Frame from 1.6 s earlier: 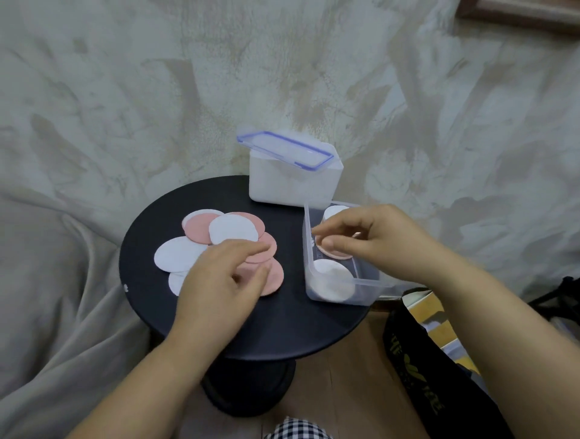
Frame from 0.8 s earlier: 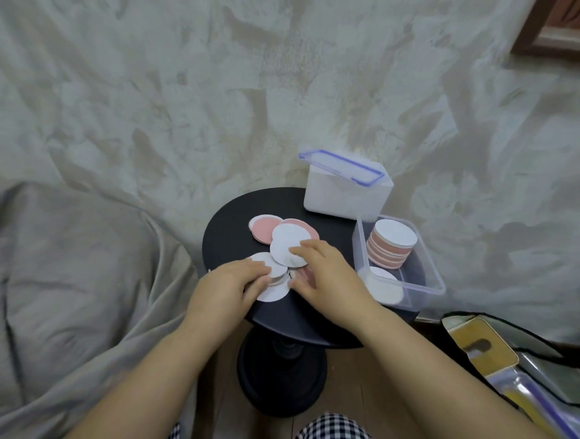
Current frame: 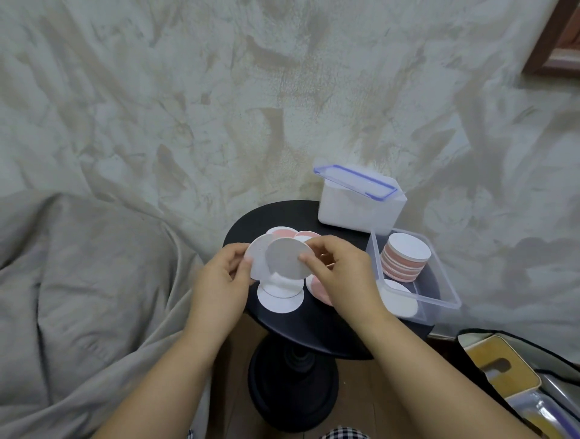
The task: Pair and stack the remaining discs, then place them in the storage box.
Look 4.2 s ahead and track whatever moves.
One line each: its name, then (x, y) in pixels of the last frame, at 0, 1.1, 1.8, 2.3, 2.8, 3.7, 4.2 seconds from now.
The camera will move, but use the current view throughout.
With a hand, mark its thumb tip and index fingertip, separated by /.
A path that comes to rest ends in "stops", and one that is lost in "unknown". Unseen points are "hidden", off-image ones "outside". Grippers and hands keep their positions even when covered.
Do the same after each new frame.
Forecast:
white disc: (290, 259) (238, 269) hidden hidden hidden hidden hidden
white disc: (282, 281) (290, 251) (326, 308) (329, 307) (332, 311) (414, 284) (402, 290)
left hand: (248, 255)/(261, 250) (223, 267)/(226, 261) (308, 305)/(308, 268) (306, 303)/(315, 288) (310, 308)/(319, 297) (398, 297)/(396, 272) (397, 299)/(396, 275)
right hand: (302, 255)/(300, 255) (307, 235)/(302, 242) (339, 309)/(340, 275) (346, 305)/(345, 289) (349, 311)/(348, 293) (419, 270)/(409, 261) (400, 276)/(388, 272)

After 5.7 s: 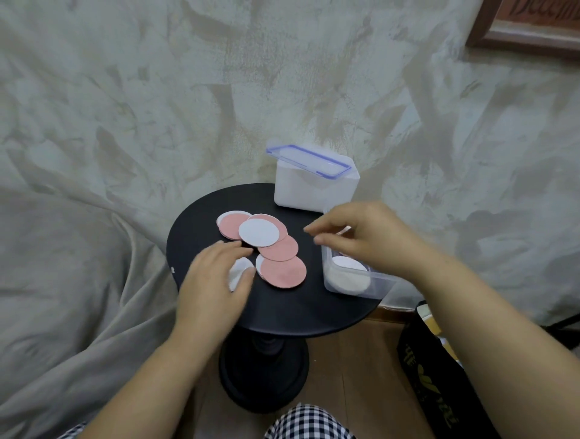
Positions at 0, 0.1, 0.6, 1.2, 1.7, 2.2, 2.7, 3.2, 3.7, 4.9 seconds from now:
white disc: (234, 274) (234, 274) (233, 302) (226, 272) (196, 282) (195, 288) (207, 278) hidden hidden hidden
pink disc: (284, 271) (284, 271) (280, 279) (272, 274) (205, 272) (203, 278) (213, 268) (259, 285) hidden hidden
white disc: hidden hidden hidden (269, 290) (269, 290) (261, 278) (249, 255) (262, 291) (280, 301) (306, 285)
left hand: (249, 267)/(249, 250) (235, 278)/(232, 261) (240, 325)/(236, 309) (207, 267)/(227, 263) (185, 273)/(197, 265) (182, 281)/(195, 271) (196, 272)/(209, 264) (247, 291)/(264, 271) (264, 299)/(267, 264) (278, 288)/(281, 268)
right hand: (314, 238)/(303, 229) (280, 261)/(266, 249) (281, 297)/(280, 286) (292, 268)/(285, 252) (265, 295)/(274, 262) (265, 281)/(266, 266) (286, 235)/(275, 236) (283, 280)/(281, 246) (303, 296)/(301, 266) (327, 281)/(324, 263)

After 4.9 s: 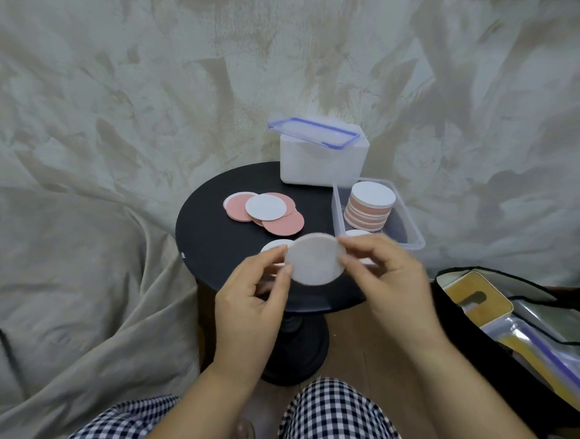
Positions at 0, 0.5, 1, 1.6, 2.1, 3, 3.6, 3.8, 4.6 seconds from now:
white disc: (315, 259) (386, 221) (368, 237) (365, 245) stops
white disc: (280, 253) (280, 253) (280, 253) (280, 253) (280, 253) (252, 263) (228, 245) (258, 250) hidden
white disc: hidden hidden hidden hidden hidden (282, 263) (287, 252) (279, 253) (223, 227)
left hand: (288, 265)/(290, 244) (357, 241)/(357, 232) (355, 244)/(352, 233) (354, 244)/(353, 234) (318, 247)/(320, 238) (233, 274)/(240, 271) (211, 250)/(219, 245) (239, 255)/(247, 249) (209, 230)/(208, 230)
right hand: (339, 255)/(334, 235) (401, 213)/(392, 200) (373, 223)/(357, 217) (364, 236)/(356, 227) (357, 218)/(356, 215) (274, 272)/(266, 253) (294, 238)/(290, 244) (293, 223)/(290, 235) (255, 220)/(263, 199)

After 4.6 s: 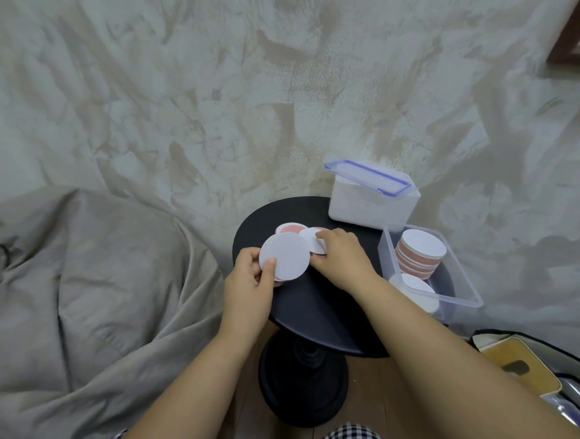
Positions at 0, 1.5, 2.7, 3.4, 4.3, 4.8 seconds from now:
white disc: (315, 240) (347, 288) (335, 300) (338, 301) (437, 276) (419, 289)
left hand: (271, 257)/(271, 257) (334, 294)/(339, 273) (313, 298)/(317, 278) (314, 299)/(320, 285) (413, 297)/(414, 273) (411, 298)/(410, 274)
right hand: (308, 252)/(316, 233) (363, 278)/(363, 252) (356, 300)/(353, 277) (357, 303)/(357, 286) (448, 265)/(441, 254) (425, 271)/(410, 266)

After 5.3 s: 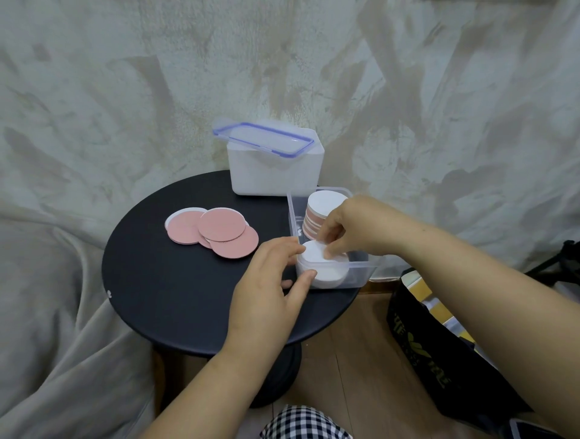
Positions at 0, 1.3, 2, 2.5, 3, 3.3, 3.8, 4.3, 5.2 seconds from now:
pink disc: (221, 224) (212, 227) (151, 265) (174, 286) hidden hidden hidden hidden hidden
pink disc: (235, 242) (234, 251) (224, 269) (192, 286) (146, 266) (146, 265) (155, 272) (214, 272) hidden
white disc: hidden (228, 228) (228, 228) (228, 228) (225, 229) (225, 225) (198, 267) (227, 285) (223, 294)
left hand: (310, 271)/(307, 245) (210, 234)/(217, 233) (127, 280)/(136, 271) (158, 296)/(165, 288) (130, 277)/(127, 276) (130, 277)/(129, 276) (147, 283)/(147, 274) (192, 287)/(198, 254) (198, 303)/(196, 277)
right hand: (322, 254)/(315, 240) (223, 263)/(232, 230) (233, 272)/(228, 266) (212, 268)/(205, 264) (210, 254)/(230, 214) (225, 230)/(227, 233) (210, 246)/(189, 247) (233, 275)/(222, 255) (244, 290)/(231, 267)

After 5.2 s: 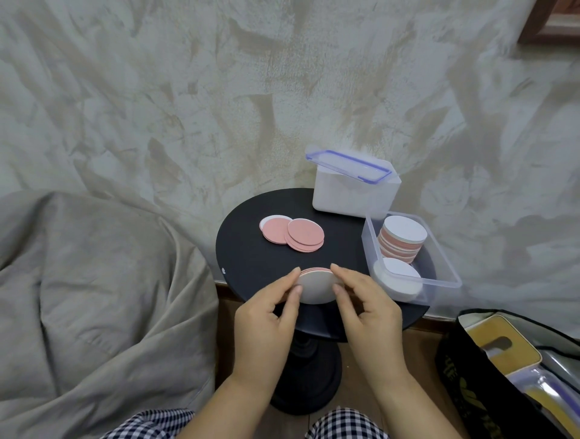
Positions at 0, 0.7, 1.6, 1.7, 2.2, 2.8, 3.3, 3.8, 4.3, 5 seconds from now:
white disc: (317, 286) (323, 289) (421, 262) (414, 261) (400, 271) stops
pink disc: (278, 230) (278, 230) (278, 230) (278, 230) (278, 230) (278, 230) (278, 230) (278, 230) (280, 237) (281, 251)
pink disc: (305, 232) (305, 232) (305, 232) (305, 232) (305, 232) (305, 232) (305, 232) (305, 232) (316, 252) (309, 259)
left hand: (298, 288)/(302, 267) (302, 289)/(307, 277) (394, 280)/(395, 262) (392, 281)/(392, 260) (392, 282)/(391, 257) (392, 282)/(395, 256) (354, 262)/(362, 244) (283, 239)/(284, 222) (280, 232)/(279, 236) (262, 250)/(273, 248)
right hand: (335, 286)/(330, 265) (343, 289)/(339, 273) (433, 251)/(423, 239) (426, 249)/(416, 239) (408, 256)/(395, 247) (400, 268)/(392, 259) (391, 239)/(388, 237) (288, 247)/(296, 223) (316, 257)/(308, 241) (321, 251)/(321, 243)

